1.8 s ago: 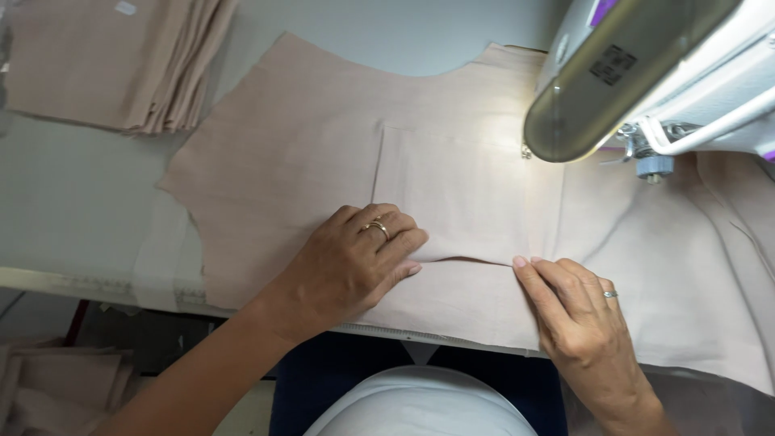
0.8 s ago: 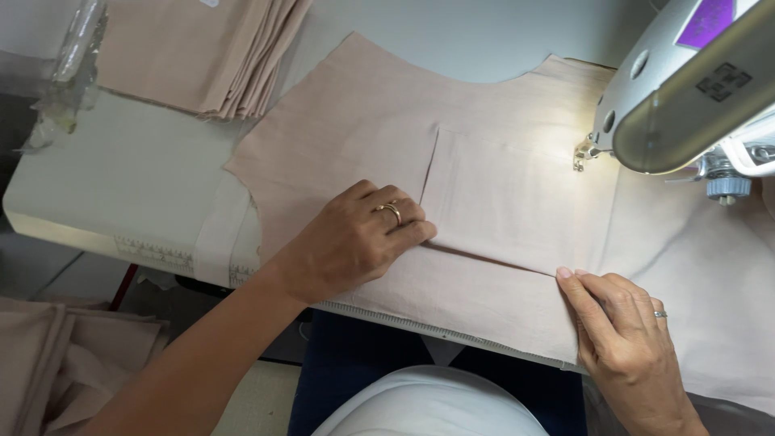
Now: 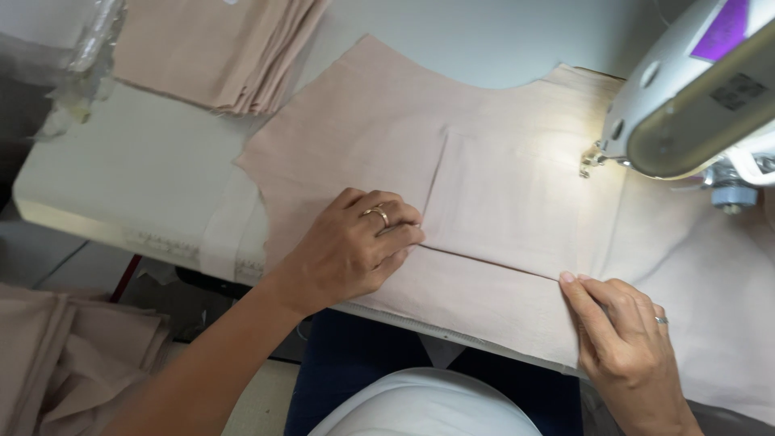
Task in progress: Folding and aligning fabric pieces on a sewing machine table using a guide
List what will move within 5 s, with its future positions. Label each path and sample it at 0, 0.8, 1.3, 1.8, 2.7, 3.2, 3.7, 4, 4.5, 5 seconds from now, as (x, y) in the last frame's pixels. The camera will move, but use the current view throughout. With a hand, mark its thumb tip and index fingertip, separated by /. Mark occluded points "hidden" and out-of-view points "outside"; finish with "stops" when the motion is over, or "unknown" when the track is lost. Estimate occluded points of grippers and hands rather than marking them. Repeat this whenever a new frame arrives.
left hand: (401, 237)/(415, 238) (540, 249)/(543, 266) (557, 257)/(548, 282) (565, 260)/(552, 280) (577, 262)/(570, 272) (576, 261)/(556, 280) (569, 278)/(571, 275) (592, 269)/(563, 278) (554, 263)/(561, 276) (560, 261)/(560, 272)
right hand: (576, 298)/(566, 277) (583, 278)/(581, 270) (582, 286)/(579, 276) (582, 286)/(583, 274) (575, 285)/(574, 279) (568, 285)/(574, 286) (576, 294)/(561, 277) (583, 299)/(561, 278) (575, 315)/(587, 287) (571, 326)/(574, 297)

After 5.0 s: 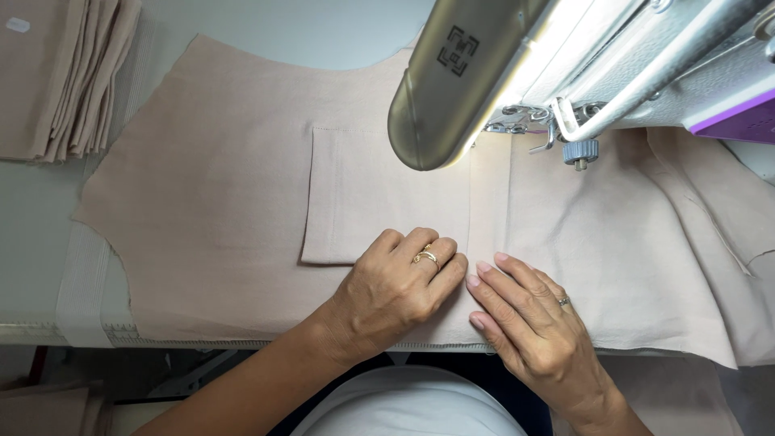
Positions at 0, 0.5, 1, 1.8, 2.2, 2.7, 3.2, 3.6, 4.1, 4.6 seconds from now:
left hand: (446, 249)/(451, 259) (446, 272)/(459, 258) (397, 249)/(415, 245) (437, 260)/(445, 259) (437, 269)/(453, 261) (436, 264)/(451, 258) (440, 272)/(448, 267) (442, 270)/(451, 261) stops
right hand: (477, 311)/(473, 281) (469, 299)/(471, 257) (455, 305)/(467, 259) (451, 305)/(465, 259) (486, 262)/(482, 230) (505, 225)/(473, 217) (491, 228)/(493, 218) (485, 249)/(469, 225) (478, 252)/(469, 233) (474, 268)/(467, 251)

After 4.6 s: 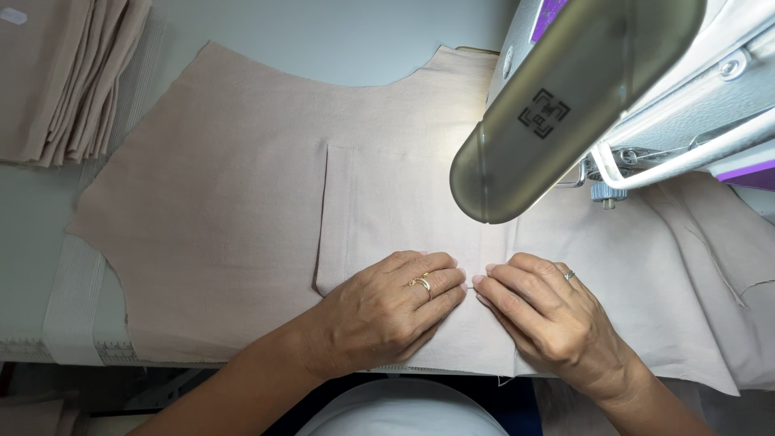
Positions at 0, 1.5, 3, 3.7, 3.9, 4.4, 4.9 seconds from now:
left hand: (454, 300)/(464, 288) (474, 276)/(459, 287) (448, 290)/(469, 286) (466, 253)/(468, 237) (448, 268)/(475, 251) (441, 296)/(462, 284) (319, 302)/(306, 280)
right hand: (486, 294)/(480, 277) (496, 318)/(489, 291) (487, 323)/(484, 292) (465, 329)/(478, 289) (466, 329)/(478, 289) (464, 329)/(477, 291) (466, 314)/(473, 288)

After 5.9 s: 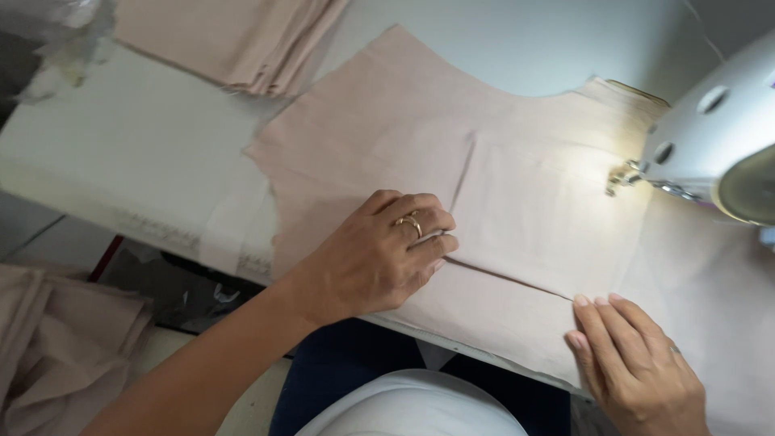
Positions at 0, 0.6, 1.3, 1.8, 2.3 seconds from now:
large pale pink garment panel: (518, 222) (518, 222) (520, 236) (537, 198) (539, 159)
pale pink fabric pocket piece: (527, 216) (537, 220) (533, 223) (554, 184) (556, 144)
left hand: (436, 252)/(451, 250) (580, 293)/(572, 299) (577, 296)/(607, 296) (580, 251)/(573, 260) (576, 218)/(604, 209)
right hand: (575, 324)/(580, 304) (575, 335)/(593, 303) (552, 348)/(586, 305) unknown

